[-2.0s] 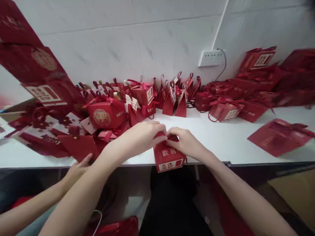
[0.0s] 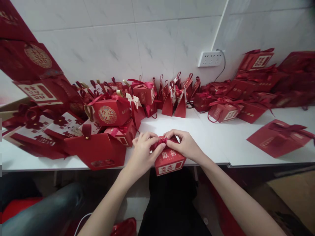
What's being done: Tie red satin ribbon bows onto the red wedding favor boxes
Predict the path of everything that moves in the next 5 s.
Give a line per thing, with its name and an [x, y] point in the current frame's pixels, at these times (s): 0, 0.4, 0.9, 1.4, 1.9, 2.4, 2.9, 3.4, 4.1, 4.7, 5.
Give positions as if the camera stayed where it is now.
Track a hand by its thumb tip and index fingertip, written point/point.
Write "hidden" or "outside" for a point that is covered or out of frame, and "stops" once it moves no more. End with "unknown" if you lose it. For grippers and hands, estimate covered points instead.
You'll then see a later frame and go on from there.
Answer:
red wedding favor box: [168, 158] [169, 157] [171, 158] [170, 156] [170, 154] [168, 154] [169, 153] [169, 152] [171, 154] [168, 152] [169, 151]
left hand: [162, 144]/[162, 146] [160, 142]/[161, 142] [161, 141]/[162, 144] [164, 139]/[162, 143] [165, 139]/[161, 142] [164, 138]/[161, 142] [162, 147]/[161, 150] [159, 144]/[158, 149] [158, 146]/[157, 153] [158, 144]/[157, 153] [157, 144]/[156, 152]
right hand: [166, 141]/[167, 141] [166, 141]/[168, 142] [166, 141]/[168, 142] [166, 139]/[167, 141] [168, 137]/[168, 138] [168, 144]/[169, 145] [173, 144]/[170, 147] [180, 142]/[175, 146] [155, 139]/[159, 140] [172, 149]/[173, 149] [178, 146]/[174, 148]

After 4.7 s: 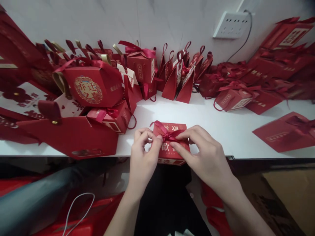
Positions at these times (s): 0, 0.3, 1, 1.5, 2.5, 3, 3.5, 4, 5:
left hand: [158, 135]/[156, 145] [156, 134]/[155, 144] [157, 134]/[157, 143] [156, 133]/[156, 141] [156, 132]/[155, 143] [159, 135]/[160, 142] [159, 137]/[159, 137] [163, 132]/[163, 138] [165, 132]/[165, 138]
right hand: [175, 142]/[177, 142] [184, 139]/[178, 141] [177, 141]/[188, 149] [183, 137]/[188, 142] [193, 134]/[193, 141] [163, 126]/[168, 130] [168, 125]/[168, 124] [172, 137]/[169, 137] [175, 136]/[175, 139]

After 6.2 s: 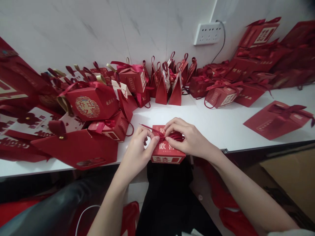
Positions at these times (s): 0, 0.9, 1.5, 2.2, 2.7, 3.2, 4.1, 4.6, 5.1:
red wedding favor box: [168, 146] [167, 144] [169, 144] [170, 146] [170, 146] [170, 146] stops
red satin ribbon: [163, 137] [165, 138] [164, 136] [160, 137] [165, 137] [167, 137] [167, 139] [172, 139] [169, 139]
left hand: [157, 136]/[154, 143] [154, 140]/[148, 148] [155, 139]/[153, 140] [155, 141]/[160, 138] [155, 142]/[162, 139] [155, 144]/[168, 136] [154, 144]/[166, 136] [155, 145]/[170, 131] [156, 144]/[171, 133]
right hand: [168, 137]/[166, 139] [181, 136]/[187, 145] [162, 126]/[165, 128] [155, 129]/[156, 127] [156, 128]/[163, 128] [164, 133]/[163, 128] [161, 129]/[165, 123] [160, 121]/[155, 118] [162, 128]/[153, 118]

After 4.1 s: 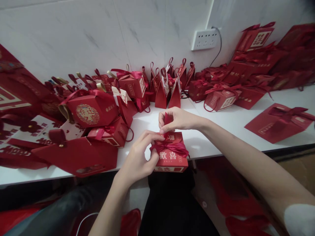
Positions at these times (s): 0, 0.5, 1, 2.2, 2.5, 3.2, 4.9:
red satin ribbon: [166, 144] [171, 145] [168, 144] [168, 145] [169, 145] [173, 145] [167, 145]
left hand: [153, 150]/[165, 142] [154, 151]/[169, 137] [155, 149]/[170, 139] [155, 150]/[169, 140] [155, 150]/[168, 139] [155, 150]/[169, 139] [154, 154]/[160, 138]
right hand: [159, 135]/[164, 128] [159, 127]/[154, 124] [160, 134]/[152, 124] [156, 130]/[159, 132] [174, 122]/[178, 130] [183, 128]/[188, 130] [180, 149]/[184, 150]

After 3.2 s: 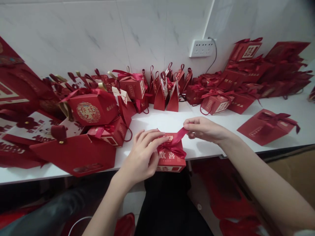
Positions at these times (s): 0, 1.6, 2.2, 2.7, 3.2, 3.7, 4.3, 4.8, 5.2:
red satin ribbon: [172, 144] [166, 145] [166, 143] [167, 144] [162, 141] [162, 143] [163, 141] [164, 142] [167, 140]
left hand: [154, 149]/[168, 139] [153, 152]/[160, 138] [156, 144]/[149, 156] [156, 145]/[147, 157] [158, 142]/[151, 154] [157, 145]/[156, 148] [155, 140]/[156, 146] [153, 140]/[153, 147] [153, 140]/[147, 155]
right hand: [182, 128]/[185, 131] [178, 148]/[182, 150] [181, 140]/[183, 145] [182, 139]/[186, 136] [168, 142]/[165, 140] [167, 142]/[165, 143] [167, 142]/[165, 142] [166, 142]/[165, 142] [184, 134]/[192, 148]

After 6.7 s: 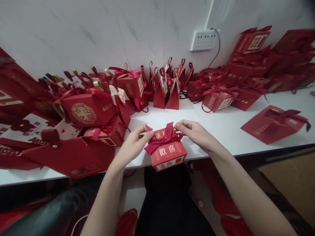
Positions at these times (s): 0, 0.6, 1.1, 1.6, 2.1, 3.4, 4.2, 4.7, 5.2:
red wedding favor box: [166, 149] [166, 156] [166, 154] [165, 154] [166, 155] [171, 148] [179, 172] [187, 189] [214, 206]
red satin ribbon: [164, 140] [162, 145] [162, 142] [161, 142] [163, 144] [169, 142] [179, 176] [204, 229] hidden
left hand: [153, 131]/[152, 136] [160, 132]/[158, 131] [161, 128]/[162, 131] [134, 138]/[138, 136] [133, 155]/[139, 143] [168, 146]/[158, 127] [149, 173]/[150, 164] unknown
right hand: [173, 123]/[175, 130] [162, 126]/[164, 124] [157, 130]/[157, 130] [183, 123]/[180, 125] [161, 180]/[192, 152] [174, 170]/[184, 126] [184, 191]/[197, 142] [193, 217]/[224, 172] [219, 235]/[292, 207]

